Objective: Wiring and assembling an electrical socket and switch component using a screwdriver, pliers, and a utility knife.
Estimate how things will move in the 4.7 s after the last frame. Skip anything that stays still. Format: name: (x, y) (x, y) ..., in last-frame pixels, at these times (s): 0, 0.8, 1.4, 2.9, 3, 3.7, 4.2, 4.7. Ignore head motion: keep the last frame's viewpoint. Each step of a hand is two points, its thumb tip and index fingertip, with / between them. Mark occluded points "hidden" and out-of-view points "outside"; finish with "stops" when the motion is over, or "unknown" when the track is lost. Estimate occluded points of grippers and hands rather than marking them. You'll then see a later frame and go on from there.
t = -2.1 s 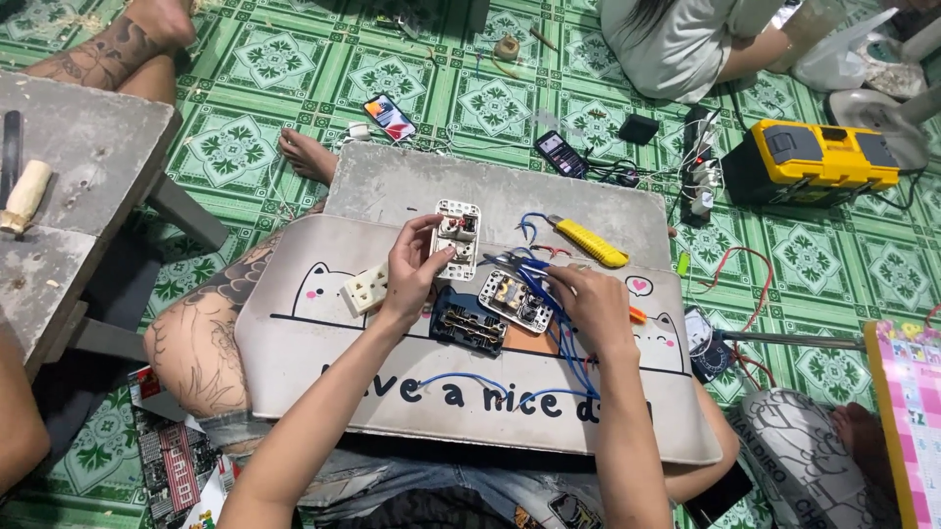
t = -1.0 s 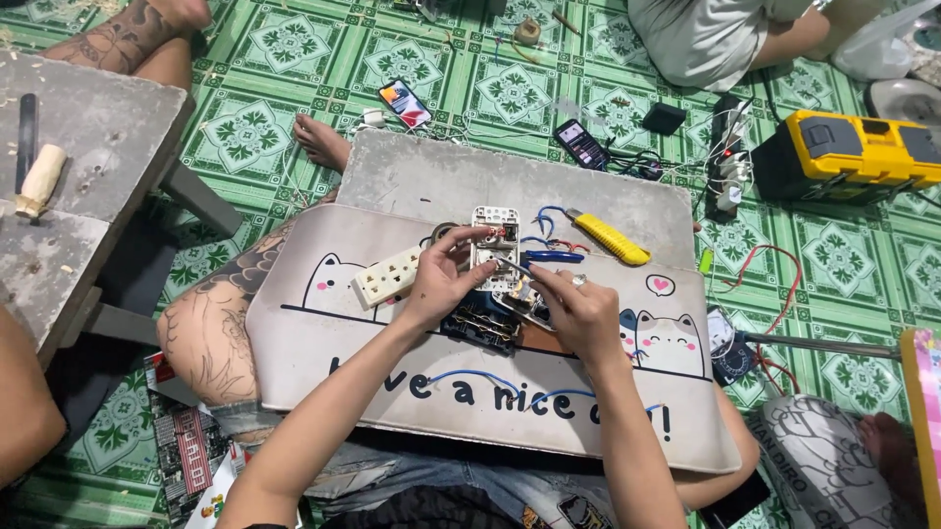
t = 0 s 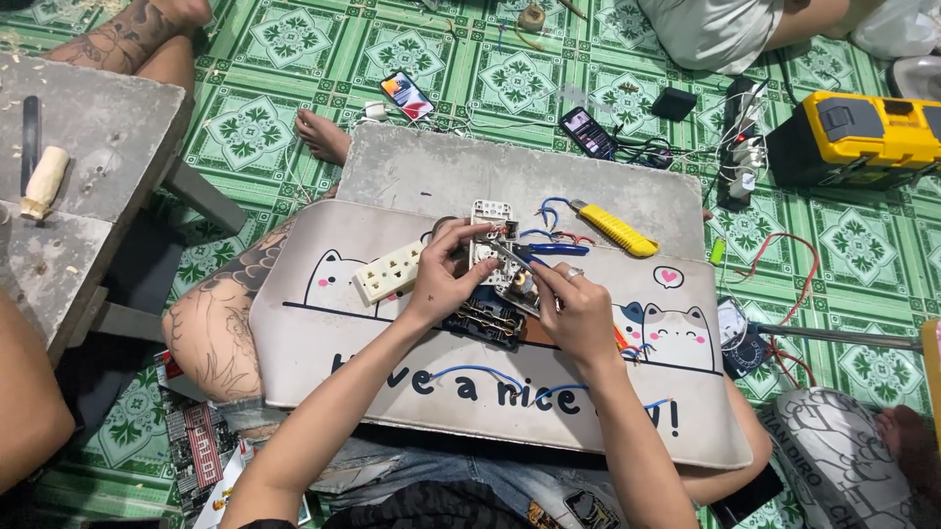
slim metal tweezers: (523, 266) (520, 265) (517, 262) (507, 272) stops
left hand: (498, 260)/(491, 224) (496, 257)/(489, 223) (496, 257)/(491, 223) (485, 245)/(478, 232) (480, 241)/(472, 231) (478, 243)/(467, 238) stops
right hand: (539, 275)/(531, 268) (537, 276)/(530, 265) (532, 277)/(527, 266) (515, 292)/(516, 276) stops

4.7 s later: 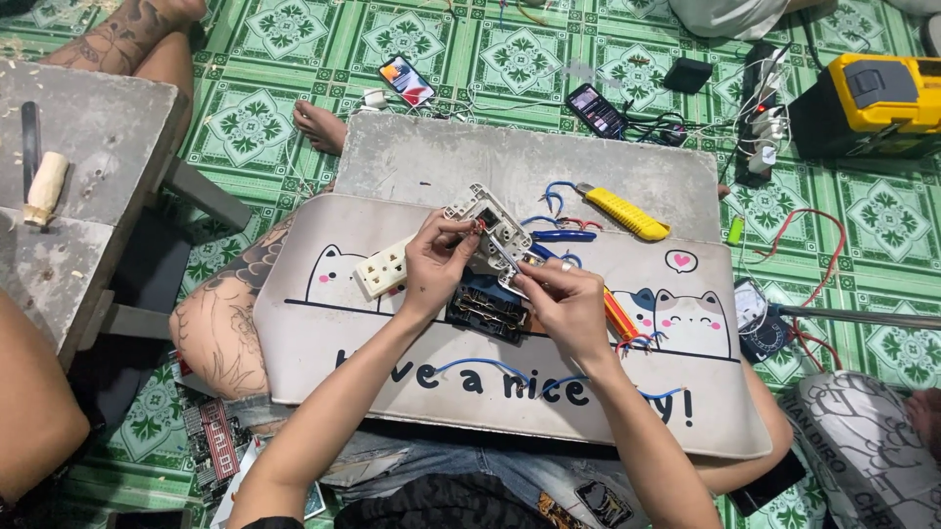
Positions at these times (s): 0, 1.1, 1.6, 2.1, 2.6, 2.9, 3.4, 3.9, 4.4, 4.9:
white socket and switch module with red wire: (491, 225) (483, 233) (482, 236) (483, 236) (479, 235) (471, 224) stops
slim metal tweezers: (509, 262) (510, 262) (510, 264) (513, 264) (514, 262) (544, 256) (536, 253) (507, 255) stops
left hand: (472, 235)/(468, 229) (476, 233)/(478, 218) (472, 233)/(475, 221) (474, 230)/(478, 217) (471, 226)/(475, 213) (458, 221)/(462, 200) (478, 257)/(462, 196) (486, 255)/(465, 201) (483, 252)/(473, 208) (481, 255)/(473, 210)
right hand: (516, 281)/(515, 262) (520, 279)/(514, 264) (521, 277)/(512, 269) (524, 275)/(518, 268) (521, 279)/(517, 268) (548, 269)/(548, 258) (540, 268)/(543, 256) (521, 277)/(517, 268) stops

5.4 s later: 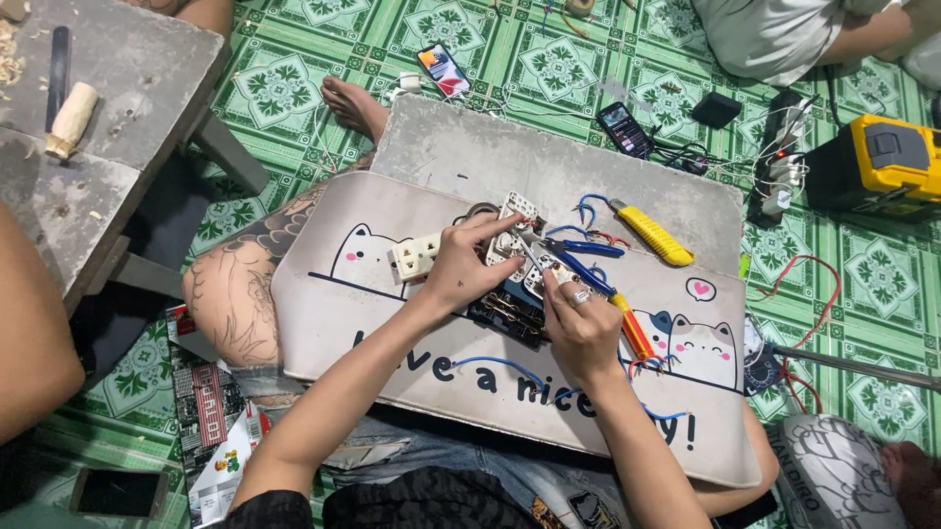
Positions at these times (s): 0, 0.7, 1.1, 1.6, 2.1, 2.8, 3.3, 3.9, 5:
slim metal tweezers: (538, 266) (545, 263) (542, 264) (545, 268) (546, 267) (559, 265) (558, 264) (547, 268) (547, 268)
right hand: (550, 284)/(544, 276) (556, 276)/(552, 260) (550, 279)/(546, 264) (557, 277)/(552, 263) (556, 272)/(551, 261) (569, 274)/(565, 261) (563, 273)/(563, 263) (546, 281)/(548, 271) (548, 281)/(550, 269)

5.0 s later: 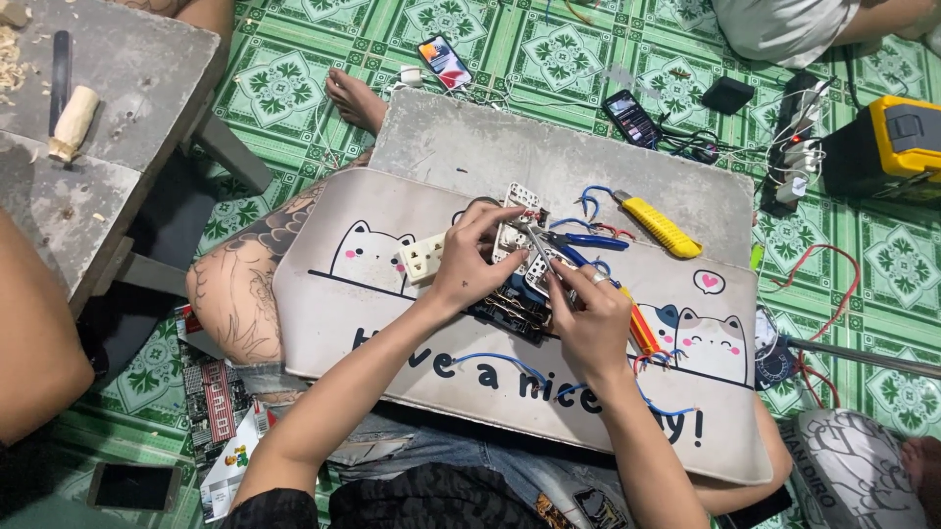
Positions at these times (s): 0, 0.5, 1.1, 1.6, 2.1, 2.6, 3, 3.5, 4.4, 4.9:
white socket and switch module with red wire: (516, 226) (517, 230) (517, 228) (521, 230) (512, 217) (514, 221) (518, 221) (518, 221) (519, 226) (506, 210)
slim metal tweezers: (547, 262) (548, 262) (551, 262) (550, 264) (576, 258) (559, 260) (550, 261) (544, 262) (540, 263) (564, 256)
left hand: (521, 253)/(522, 209) (522, 255)/(529, 212) (524, 255)/(529, 207) (524, 257)/(531, 215) (514, 241)/(510, 191) (528, 257)/(513, 194) (529, 254)/(520, 206) (524, 249)/(517, 210) (525, 251)/(518, 219) (513, 231)/(492, 187)
right hand: (549, 275)/(550, 263) (555, 274)/(551, 263) (555, 276)/(554, 263) (556, 278)/(551, 267) (580, 271)/(583, 258) (565, 274)/(563, 261) (556, 280)/(551, 263) (549, 283)/(546, 260) (546, 283)/(541, 263) (570, 279)/(569, 256)

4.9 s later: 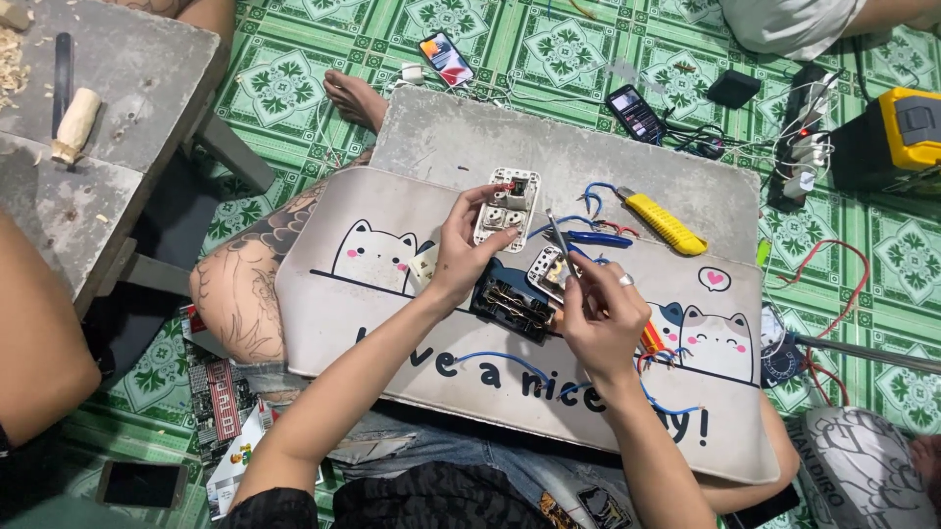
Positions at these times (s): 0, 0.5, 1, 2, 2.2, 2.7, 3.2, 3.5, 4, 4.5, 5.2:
white socket and switch module with red wire: (507, 209) (515, 217) (517, 218) (520, 219) (520, 218) (522, 218) (513, 206) (511, 204) (518, 213) (520, 216) (522, 224)
slim metal tweezers: (566, 254) (560, 263) (543, 258) (541, 266) (540, 265) (542, 266) (537, 262) (535, 265) (545, 260) (547, 257) (555, 256)
left hand: (515, 229)/(493, 185) (526, 242)/(507, 192) (526, 243)/(510, 202) (526, 246)/(504, 211) (524, 246)/(504, 212) (526, 244)/(508, 209) (518, 232)/(496, 196) (514, 236)/(493, 196) (521, 238)/(505, 200) (519, 239)/(513, 199) (520, 244)/(524, 197)
right hand: (573, 277)/(572, 255) (566, 287)/(566, 263) (556, 288)/(551, 264) (550, 289)/(545, 264) (550, 288)/(545, 262) (551, 288)/(545, 263) (548, 288)/(544, 265) (543, 287)/(539, 266) (552, 282)/(552, 263) (556, 277)/(555, 260) (571, 275)/(564, 261)

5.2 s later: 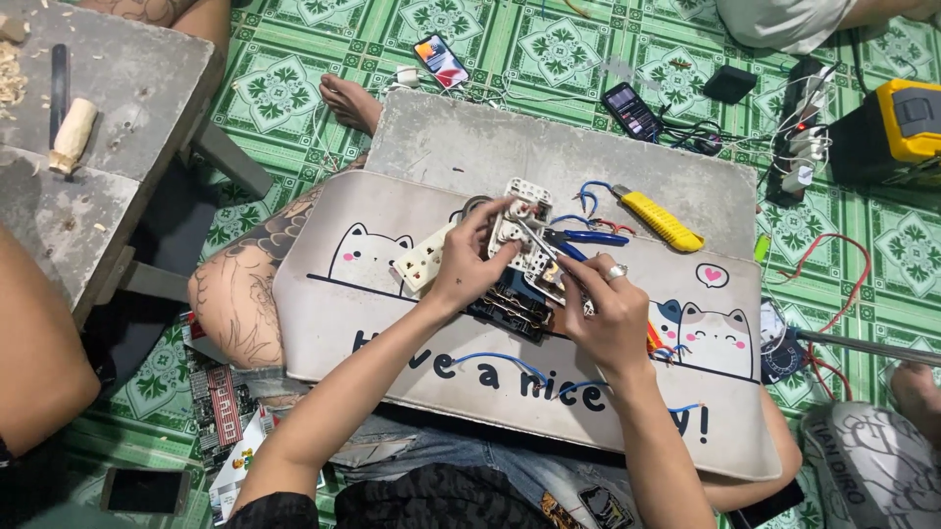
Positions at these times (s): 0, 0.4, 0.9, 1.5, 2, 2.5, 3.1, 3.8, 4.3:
white socket and switch module with red wire: (518, 223) (514, 216) (515, 216) (513, 216) (515, 218) (514, 221) (512, 219) (506, 208) (506, 208)
left hand: (516, 244)/(518, 196) (516, 239)/(508, 199) (514, 238)/(514, 203) (508, 237)/(516, 199) (513, 239)/(520, 204) (514, 241)/(519, 206) (510, 240)/(514, 202) (507, 228)/(497, 180) (497, 235)/(476, 159)

